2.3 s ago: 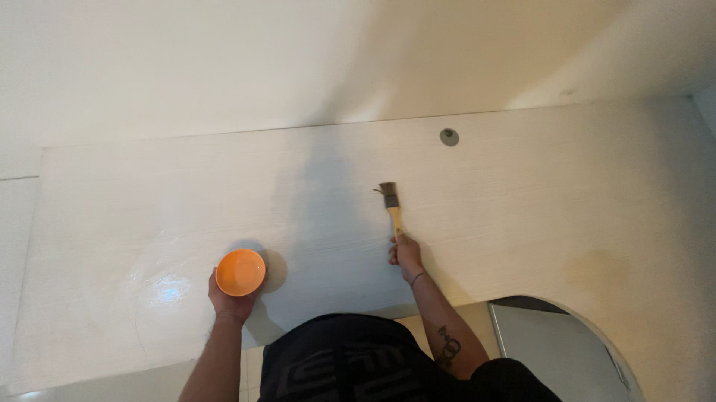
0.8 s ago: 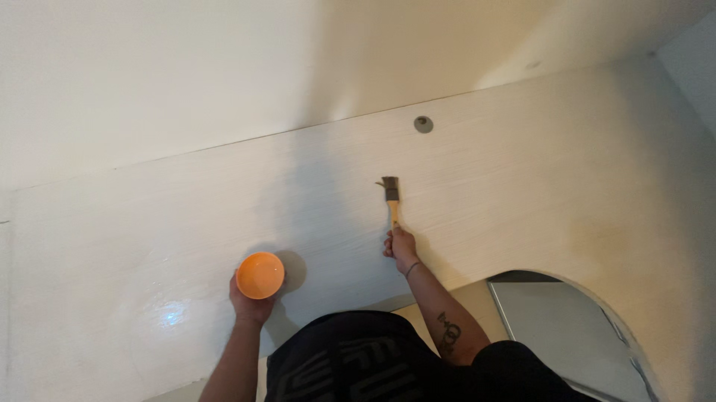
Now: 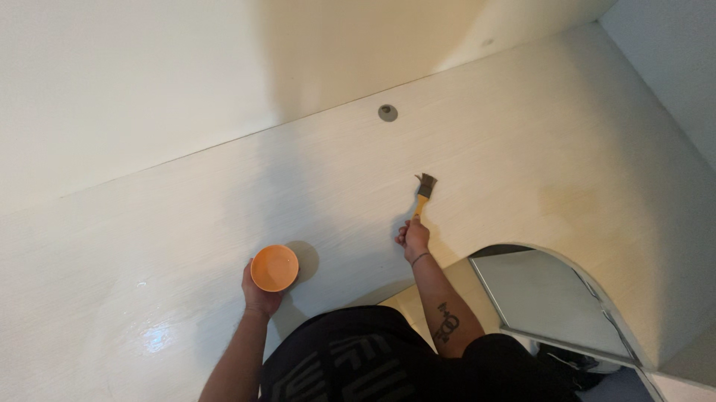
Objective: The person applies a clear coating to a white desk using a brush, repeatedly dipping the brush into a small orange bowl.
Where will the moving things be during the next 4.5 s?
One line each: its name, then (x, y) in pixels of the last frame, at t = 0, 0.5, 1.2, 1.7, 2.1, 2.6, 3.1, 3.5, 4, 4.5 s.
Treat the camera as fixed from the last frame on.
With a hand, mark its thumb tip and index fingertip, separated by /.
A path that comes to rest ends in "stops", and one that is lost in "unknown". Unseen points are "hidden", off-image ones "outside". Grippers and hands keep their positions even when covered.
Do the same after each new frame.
small orange bowl: (274, 268) (274, 267) (274, 268) (273, 265) (270, 263) (272, 262) (267, 262) (257, 261) stops
wooden-handled paintbrush: (422, 203) (388, 205) (423, 204) (377, 214) (379, 215) (355, 226) (377, 219) (336, 231) (364, 217) (340, 223)
left hand: (249, 261)/(271, 251) (250, 259)/(271, 250) (249, 261)/(271, 252) (247, 258)/(270, 247) (244, 258)/(268, 247) (246, 257)/(271, 245) (239, 259)/(262, 246) (229, 259)/(255, 244) stops
right hand: (417, 215)/(405, 222) (389, 221)/(381, 232) (419, 217)/(408, 225) (379, 232)/(370, 244) (379, 234)/(370, 245) (362, 245)/(355, 258) (375, 242)/(368, 249) (349, 251)/(347, 264) (367, 238)/(360, 249) (346, 247)/(341, 257)

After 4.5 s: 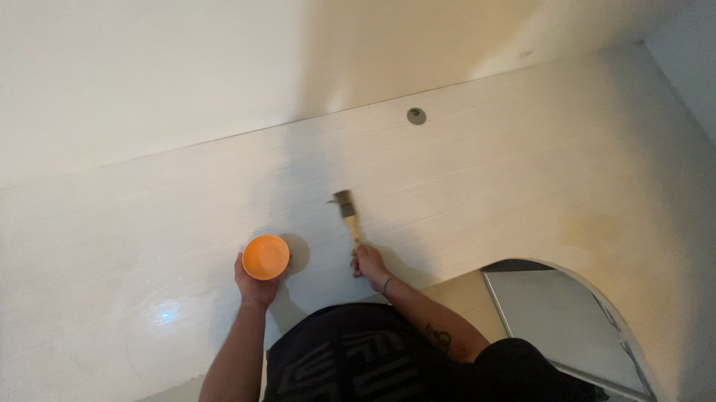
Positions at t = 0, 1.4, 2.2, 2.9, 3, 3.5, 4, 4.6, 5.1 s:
small orange bowl: (265, 257) (282, 246) (270, 250) (267, 252) (266, 254) (269, 253) (268, 252) (265, 255) (263, 259)
wooden-handled paintbrush: (350, 222) (359, 222) (352, 219) (349, 216) (345, 218) (328, 230) (345, 226) (358, 210) (330, 220)
left hand: (238, 254)/(264, 241) (253, 242)/(277, 234) (240, 248)/(267, 236) (237, 250)/(264, 238) (236, 250)/(264, 238) (239, 248)/(266, 238) (238, 250)/(265, 239) (236, 253)/(261, 242) (233, 257)/(260, 244)
right hand: (355, 246)/(351, 256) (361, 244)/(354, 251) (355, 238)/(348, 247) (353, 235)/(347, 244) (350, 237)/(344, 246) (338, 248)/(333, 259) (355, 246)/(350, 255) (361, 226)/(354, 235) (338, 235)/(333, 246)

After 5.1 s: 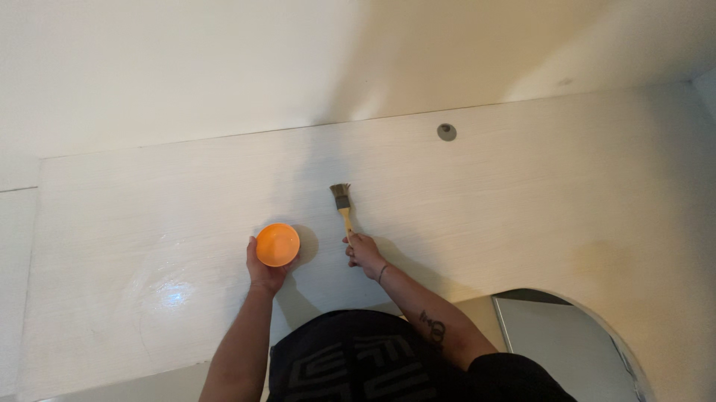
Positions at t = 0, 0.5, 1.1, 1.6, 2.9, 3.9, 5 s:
small orange bowl: (277, 245) (270, 246) (266, 251) (259, 253) (266, 258) (275, 259) (277, 259)
wooden-handled paintbrush: (346, 216) (332, 221) (352, 208) (349, 209) (337, 209) (356, 216) (383, 222)
left hand: (249, 238)/(276, 230) (243, 240)/(270, 231) (237, 245)/(265, 236) (230, 249)/(257, 240) (239, 253)/(263, 245) (249, 251)/(274, 244) (251, 250)/(274, 244)
right hand: (351, 231)/(345, 242) (342, 237)/(336, 249) (354, 225)/(346, 234) (350, 226)/(343, 234) (341, 225)/(335, 233) (370, 230)/(365, 240) (383, 238)/(376, 246)

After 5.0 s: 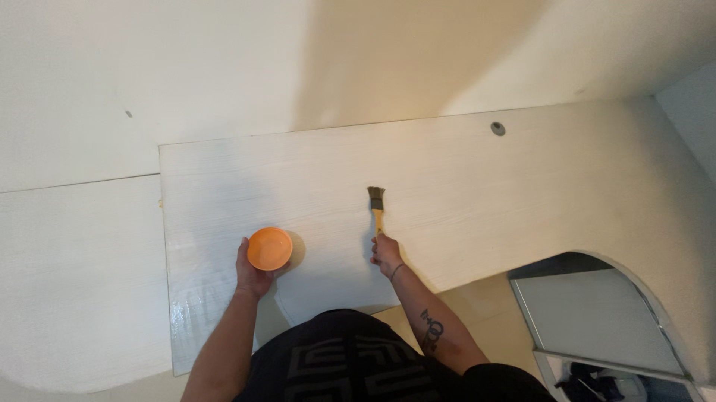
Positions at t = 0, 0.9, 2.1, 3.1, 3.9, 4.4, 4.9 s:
wooden-handled paintbrush: (378, 216) (363, 221) (377, 225) (381, 236) (407, 226) (400, 235) (382, 238)
right hand: (379, 231)/(372, 240) (376, 236)/(372, 247) (377, 243)/(371, 254) (393, 254)/(389, 265) (413, 242)/(408, 253) (404, 252)/(398, 265) (384, 257)/(379, 270)

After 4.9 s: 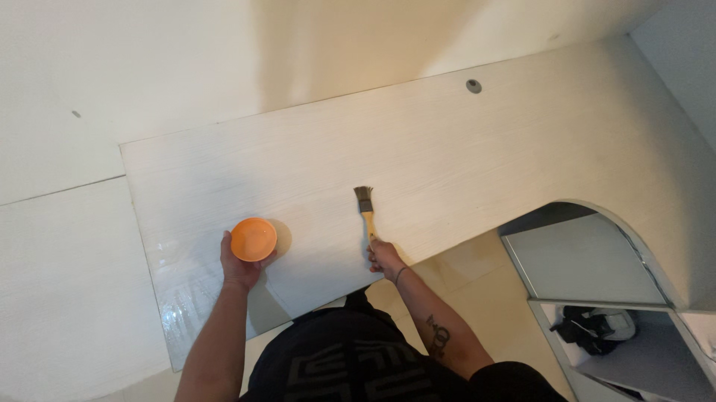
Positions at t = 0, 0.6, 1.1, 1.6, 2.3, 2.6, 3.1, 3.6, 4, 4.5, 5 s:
wooden-handled paintbrush: (368, 218) (349, 229) (367, 227) (389, 216) (373, 204) (370, 201) (355, 186) (314, 183) (294, 187) (304, 179) (343, 171)
right hand: (372, 237)/(368, 251) (361, 250)/(361, 262) (384, 245)/(383, 256) (401, 234)/(396, 244) (376, 221)/(371, 232) (370, 217)/(364, 221) (356, 200)/(359, 190) (320, 197)/(319, 187) (301, 202)/(301, 190) (318, 197)/(318, 182) (344, 188)/(351, 175)

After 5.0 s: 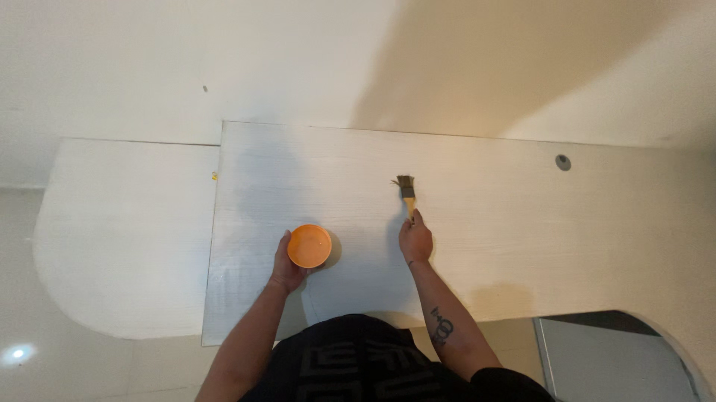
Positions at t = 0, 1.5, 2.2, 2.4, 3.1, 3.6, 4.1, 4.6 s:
small orange bowl: (309, 246) (304, 248) (304, 248) (304, 249) (304, 250) (302, 249) (302, 250) (292, 249)
wooden-handled paintbrush: (409, 203) (379, 216) (399, 221) (394, 222) (370, 220) (374, 230) (400, 229) (404, 229)
left hand: (287, 231)/(312, 231) (278, 237)/(305, 236) (280, 236)/(306, 236) (280, 238)/(307, 237) (279, 237)/(305, 236) (278, 237)/(306, 236) (278, 238)/(304, 237) (267, 240)/(292, 236)
right hand: (406, 220)/(415, 209) (383, 234)/(388, 220) (396, 238)/(405, 228) (388, 239)/(398, 228) (367, 238)/(376, 225) (379, 250)/(385, 240) (401, 249)/(402, 256) (403, 248)/(397, 249)

